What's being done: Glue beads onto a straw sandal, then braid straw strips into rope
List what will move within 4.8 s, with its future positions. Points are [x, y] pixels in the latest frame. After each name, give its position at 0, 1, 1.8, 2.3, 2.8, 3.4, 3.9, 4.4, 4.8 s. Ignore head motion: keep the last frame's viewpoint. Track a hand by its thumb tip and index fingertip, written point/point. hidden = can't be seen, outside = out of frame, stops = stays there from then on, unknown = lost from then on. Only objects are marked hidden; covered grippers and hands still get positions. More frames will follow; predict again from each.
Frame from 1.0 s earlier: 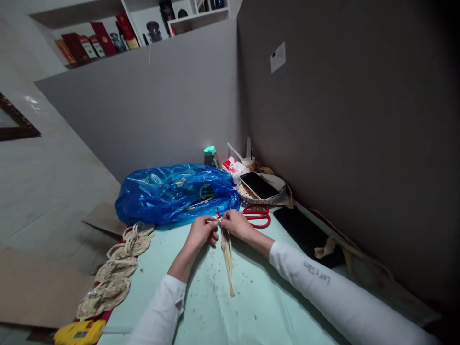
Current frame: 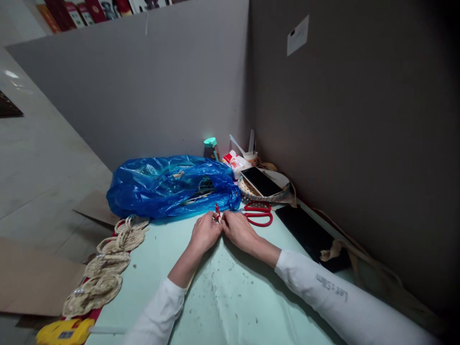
straw braid with red tie: [219, 219] [217, 226] [218, 227] [220, 228] [221, 229] [221, 226] stops
right hand: [225, 221]/[223, 224] [222, 231]/[221, 233] [221, 223]/[223, 229] [221, 222]/[224, 230] [225, 225]/[224, 232] [225, 228]/[224, 231] [225, 225]/[224, 232] [229, 230]/[228, 232] [223, 243]/[223, 242]

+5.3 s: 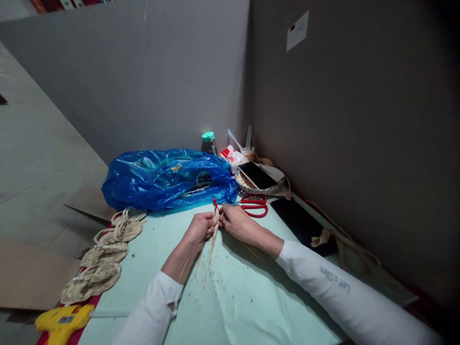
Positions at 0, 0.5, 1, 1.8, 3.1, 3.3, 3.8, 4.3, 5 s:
left hand: [222, 221]/[220, 223] [220, 221]/[220, 225] [221, 231]/[227, 228] [225, 219]/[225, 221] [220, 220]/[219, 224] [221, 221]/[220, 224] [223, 225]/[219, 220] [219, 227]/[217, 231] [224, 219]/[224, 222]
right hand: [222, 216]/[222, 221] [222, 219]/[223, 228] [225, 220]/[223, 226] [222, 219]/[221, 223] [219, 218]/[222, 220] [220, 220]/[222, 228] stops

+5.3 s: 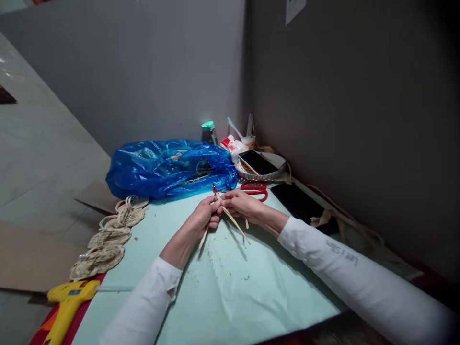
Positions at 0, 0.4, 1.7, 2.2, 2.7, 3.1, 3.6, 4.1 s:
left hand: [225, 201]/[222, 204] [223, 209]/[221, 213] [222, 211]/[218, 213] [228, 225]/[233, 223] unknown
right hand: [219, 205]/[224, 209] [227, 212]/[230, 217] [221, 206]/[225, 217] [223, 211]/[221, 218] [219, 210]/[218, 218] [220, 209]/[221, 221] [224, 215]/[228, 221] [221, 203]/[224, 212]

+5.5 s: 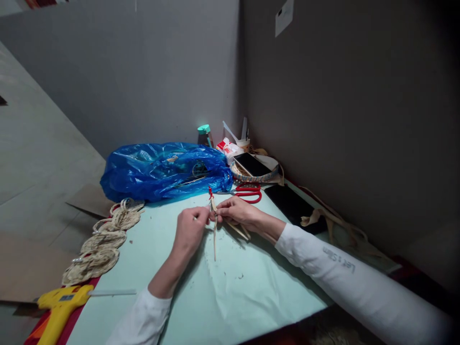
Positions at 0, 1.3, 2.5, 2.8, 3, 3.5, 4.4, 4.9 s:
wide loose straw strip: [314, 217] [314, 217] [265, 176] [233, 195] [234, 202] [229, 209] [247, 195] [237, 229]
left hand: [215, 212]/[216, 222] [219, 226]/[215, 219] [224, 218]/[219, 221] [220, 219]/[216, 219] [219, 218]/[214, 214] [222, 214]/[222, 212] [221, 213]/[218, 218] [221, 214]/[218, 217]
right hand: [218, 214]/[219, 221] [211, 233]/[215, 243] [268, 176]/[269, 184] [228, 181]/[230, 185] [228, 188]/[230, 192] [222, 205]/[226, 209] [231, 178]/[243, 183] [232, 225]/[235, 225]

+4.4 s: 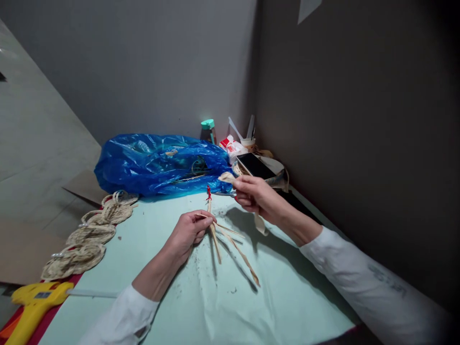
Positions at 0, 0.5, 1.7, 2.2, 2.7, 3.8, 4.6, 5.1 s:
wide loose straw strip: [248, 201] [233, 236] [248, 205] [308, 198] [224, 215] [237, 193] [241, 190] [213, 211]
left hand: [217, 218]/[214, 221] [218, 219]/[213, 220] [220, 220]/[217, 223] [219, 223]/[219, 224] [221, 224]/[223, 222] [225, 224]/[218, 231] [224, 223]/[221, 231] [221, 217]/[220, 224]
right hand: [232, 180]/[245, 187] [229, 233]/[231, 232] [246, 215]/[257, 216] [300, 128]/[278, 147] [220, 193]/[220, 191] [245, 162]/[240, 173] [258, 154]/[258, 160] [220, 210]/[217, 199]

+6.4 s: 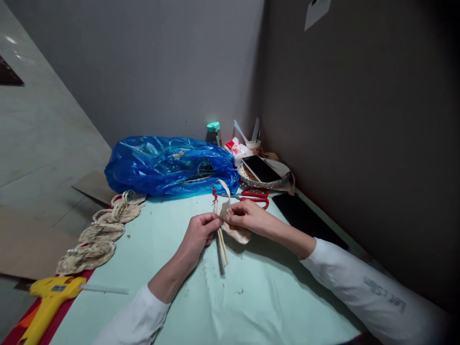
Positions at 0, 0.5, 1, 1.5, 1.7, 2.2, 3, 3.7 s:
wide loose straw strip: [230, 218] [227, 231] [229, 234] [226, 232] [225, 233] [228, 220] [225, 220] [239, 265]

